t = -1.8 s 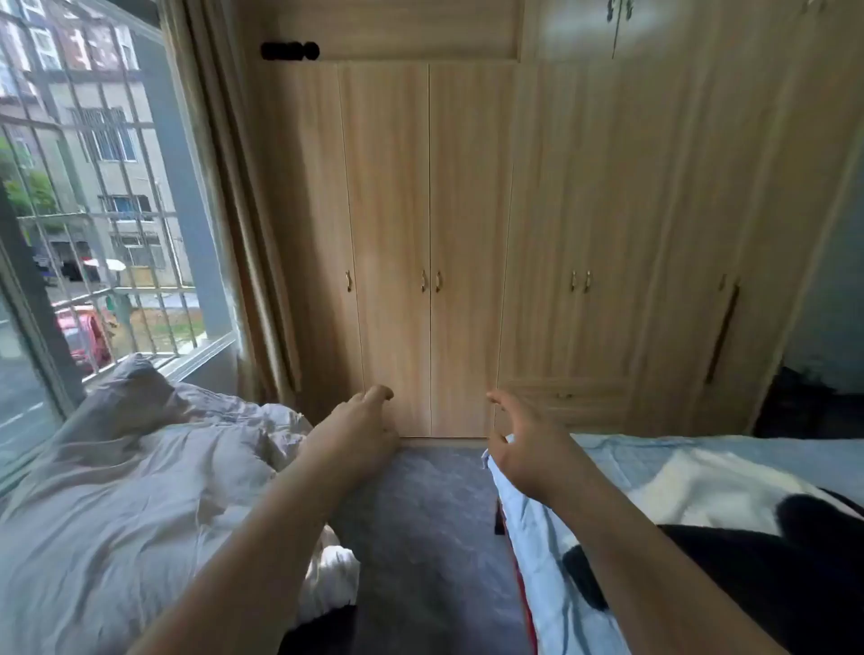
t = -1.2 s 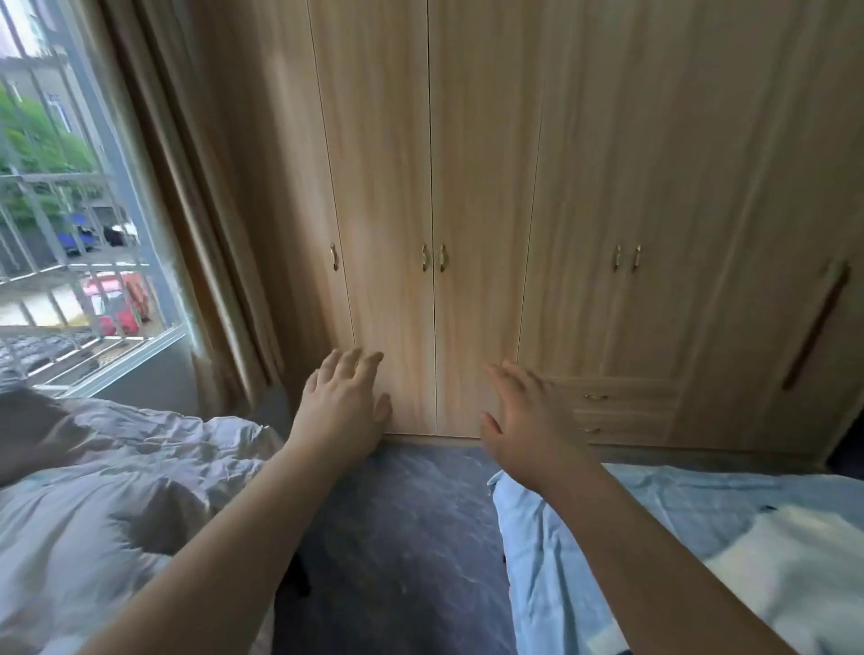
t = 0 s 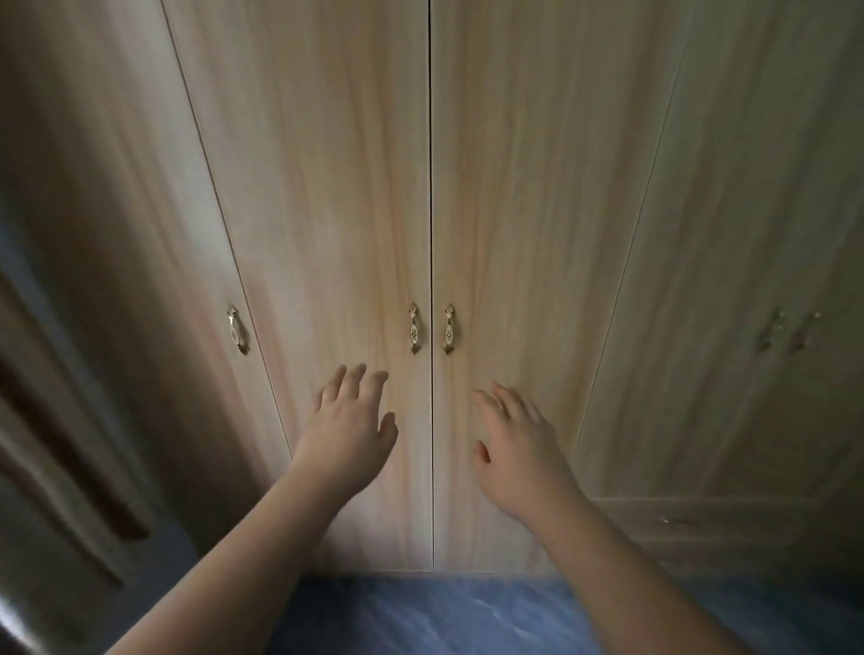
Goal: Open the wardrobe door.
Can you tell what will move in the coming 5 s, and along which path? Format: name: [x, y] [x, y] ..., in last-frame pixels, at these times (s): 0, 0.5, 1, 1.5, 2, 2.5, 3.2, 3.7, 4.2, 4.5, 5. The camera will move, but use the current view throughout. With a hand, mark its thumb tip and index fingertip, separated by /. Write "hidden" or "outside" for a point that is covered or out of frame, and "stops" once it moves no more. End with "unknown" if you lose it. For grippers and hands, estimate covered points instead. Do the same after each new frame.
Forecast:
wooden wardrobe door with brass handle: [537, 277] [533, 277] [545, 302] [571, 352] [602, 351] [658, 366] stops
wooden wardrobe door with brass handle: [331, 270] [331, 270] [331, 270] [331, 270] [331, 270] [331, 270] [331, 270] [331, 270] [350, 277] [336, 295] [179, 330]
left hand: [390, 408]/[382, 366] [399, 349]/[392, 326] [393, 357]/[390, 332] [500, 437]/[510, 403] [621, 484]/[625, 441] [640, 488]/[635, 438] [442, 407]/[434, 375] [424, 347]/[410, 330] [419, 340]/[416, 331] [380, 396]/[385, 369] [188, 470]/[194, 438]
right hand: [481, 442]/[476, 395] [445, 330]/[451, 323] [440, 355]/[450, 347] [548, 456]/[564, 417] [646, 471]/[640, 437] [806, 515]/[814, 462] [487, 438]/[486, 397] [461, 366]/[470, 349] [454, 361]/[457, 338] [439, 376]/[446, 350] [365, 455]/[383, 409]

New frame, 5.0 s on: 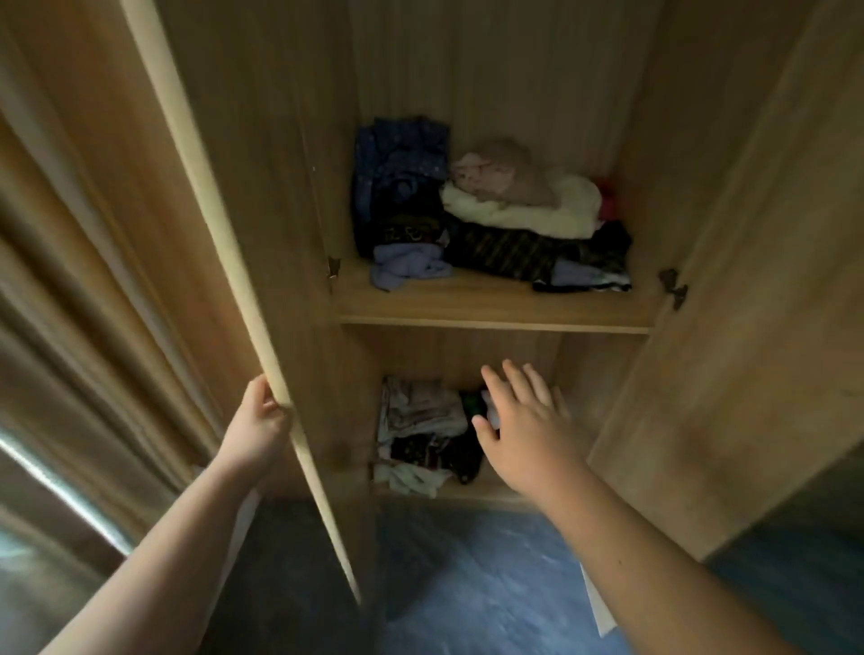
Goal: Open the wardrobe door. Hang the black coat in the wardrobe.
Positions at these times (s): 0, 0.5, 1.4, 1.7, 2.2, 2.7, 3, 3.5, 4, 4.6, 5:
wooden wardrobe door with brass handle: [277, 270] [254, 314] [254, 314] hidden hidden hidden hidden hidden hidden hidden hidden
left hand: [289, 416]/[290, 384] [323, 465]/[306, 426] outside outside unknown
right hand: [476, 410]/[488, 362] [522, 450]/[534, 396] outside unknown

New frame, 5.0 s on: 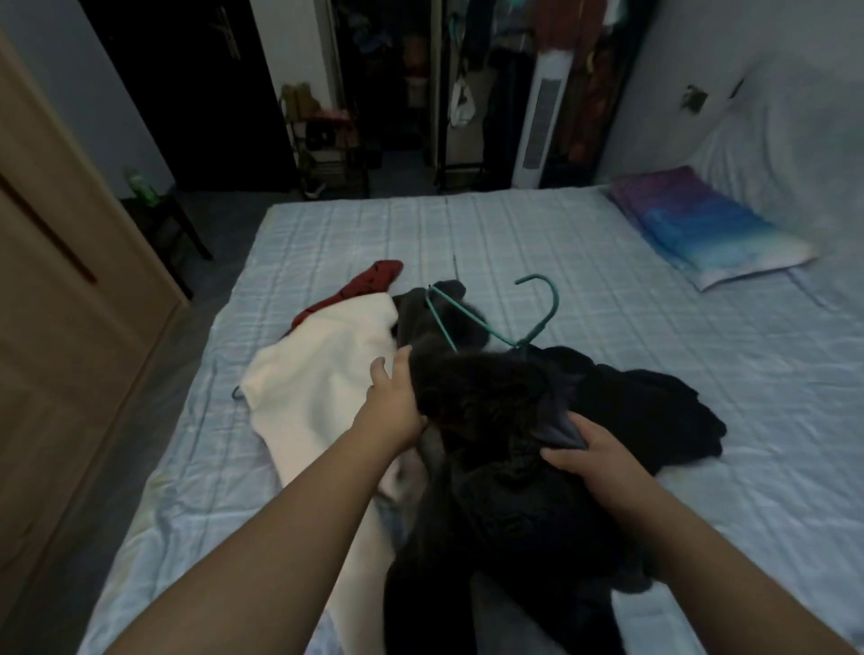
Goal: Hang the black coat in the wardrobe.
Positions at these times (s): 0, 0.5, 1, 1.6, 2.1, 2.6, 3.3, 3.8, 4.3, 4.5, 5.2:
black fur-collared coat on green hanger: [499, 493] [515, 605] [554, 635] [537, 511] [563, 491] [613, 464] [526, 480] [472, 470] [519, 423] [529, 436] [492, 429]
left hand: [426, 411]/[409, 346] [471, 534]/[489, 515] [507, 492]/[494, 484] [373, 200]/[408, 201] [400, 183]/[415, 140] [477, 269]/[533, 231] [356, 218]/[373, 183] [306, 224]/[323, 198] [369, 173]/[419, 139] [363, 205]/[393, 167] [427, 220]/[449, 179]
right hand: [540, 459]/[529, 427] outside outside [718, 540]/[729, 497] [682, 382]/[683, 381] [679, 315]/[665, 313] [735, 231]/[745, 213] unknown

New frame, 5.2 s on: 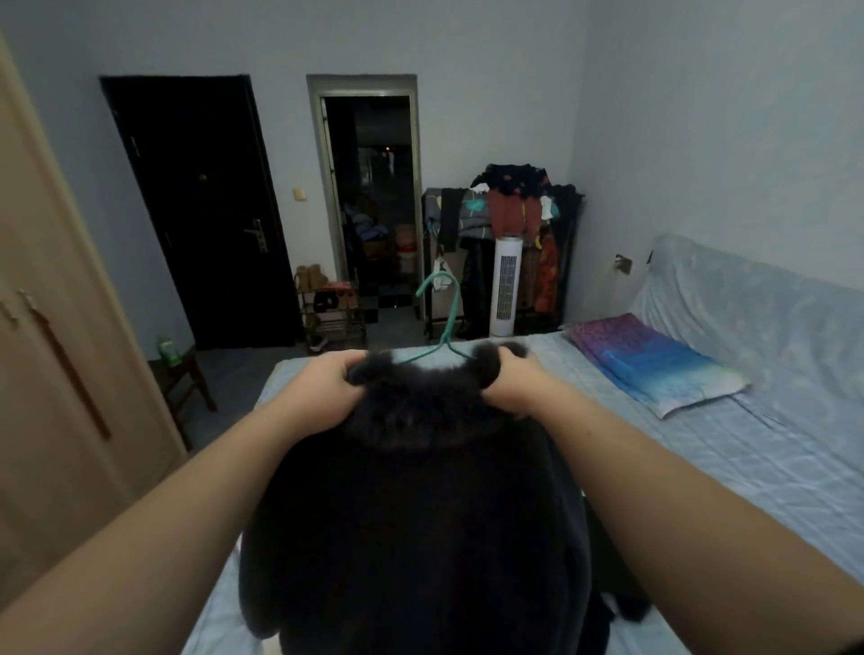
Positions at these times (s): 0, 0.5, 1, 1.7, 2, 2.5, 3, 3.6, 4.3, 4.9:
black fur-collared coat on green hanger: [425, 520] [419, 504] [443, 476] [414, 502] [418, 496] [419, 511] [296, 597] hidden hidden hidden
left hand: [383, 384]/[395, 360] [366, 339]/[360, 326] [319, 342]/[322, 345] [327, 378]/[342, 329] [339, 329]/[341, 288] [352, 355]/[363, 352] [210, 409]/[184, 412] unknown
right hand: [472, 392]/[487, 353] [433, 338]/[443, 330] [471, 281]/[472, 288] [432, 322]/[437, 339] [445, 316]/[454, 331] [443, 357]/[439, 331] [278, 399]/[275, 388] unknown

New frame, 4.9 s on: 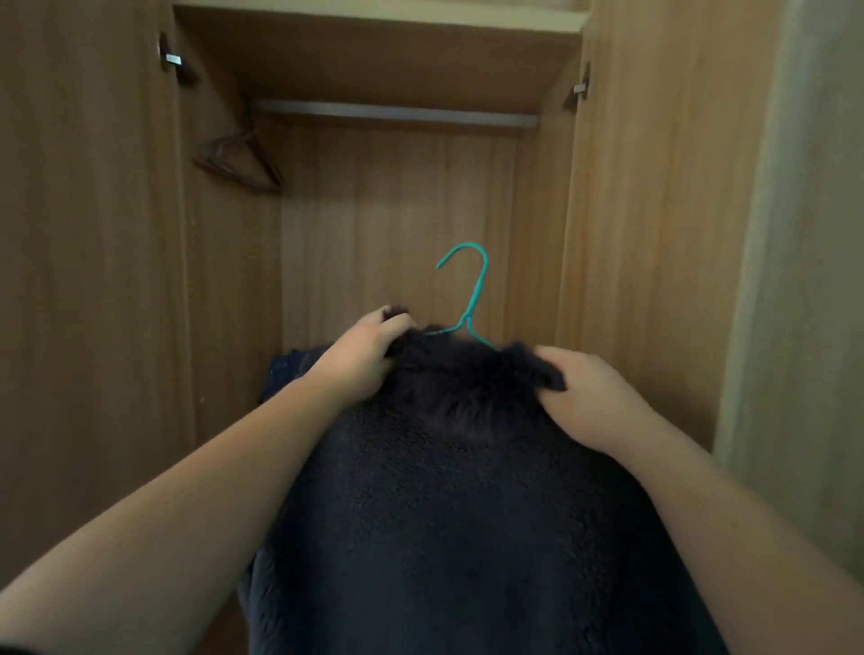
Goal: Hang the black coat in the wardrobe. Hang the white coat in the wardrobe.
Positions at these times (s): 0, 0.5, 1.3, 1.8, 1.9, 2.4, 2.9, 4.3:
black fur-collared coat on green hanger: [466, 513] [438, 351] [463, 253] [482, 231] [483, 230] [482, 252] [473, 297] hidden
left hand: [394, 360]/[415, 338] [402, 255]/[412, 222] [401, 196]/[401, 174] [438, 183]/[437, 163] [444, 185]/[442, 165] [436, 199]/[434, 180] [455, 289]/[461, 265] unknown
right hand: [529, 382]/[528, 383] [488, 260]/[489, 250] [500, 169]/[489, 151] [508, 159]/[502, 154] [510, 163]/[506, 159] [499, 181]/[505, 153] [493, 299]/[502, 270] unknown

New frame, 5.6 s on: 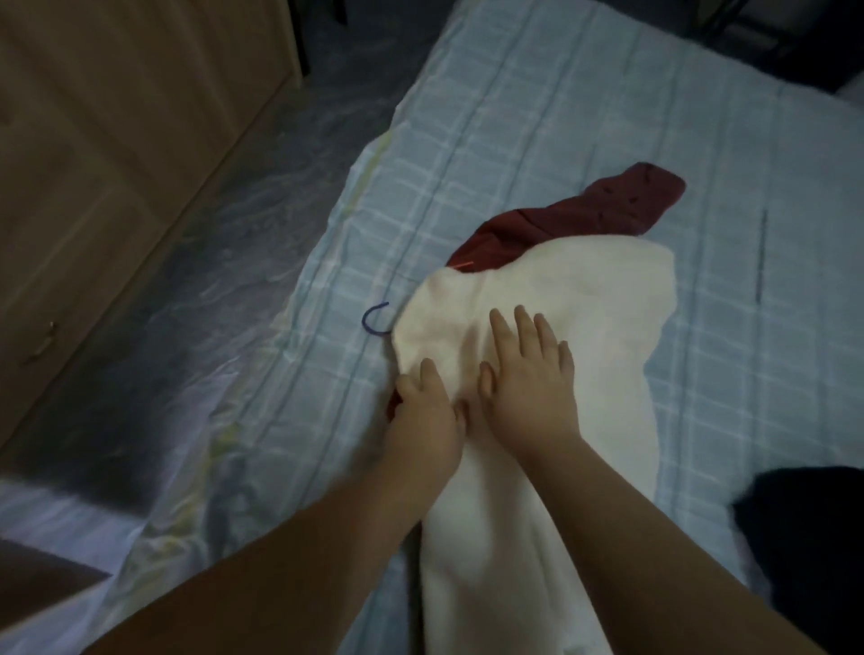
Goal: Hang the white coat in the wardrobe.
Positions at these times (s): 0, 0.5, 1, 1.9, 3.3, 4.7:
white coat on orange hanger: [540, 405] [527, 404] [524, 440] [576, 496] hidden hidden
left hand: [462, 401]/[423, 362] [478, 415]/[441, 371] [489, 442]/[422, 415] [647, 616]/[589, 398] unknown
right hand: [490, 365]/[501, 315] [507, 295]/[498, 266] [534, 356]/[521, 325] outside unknown

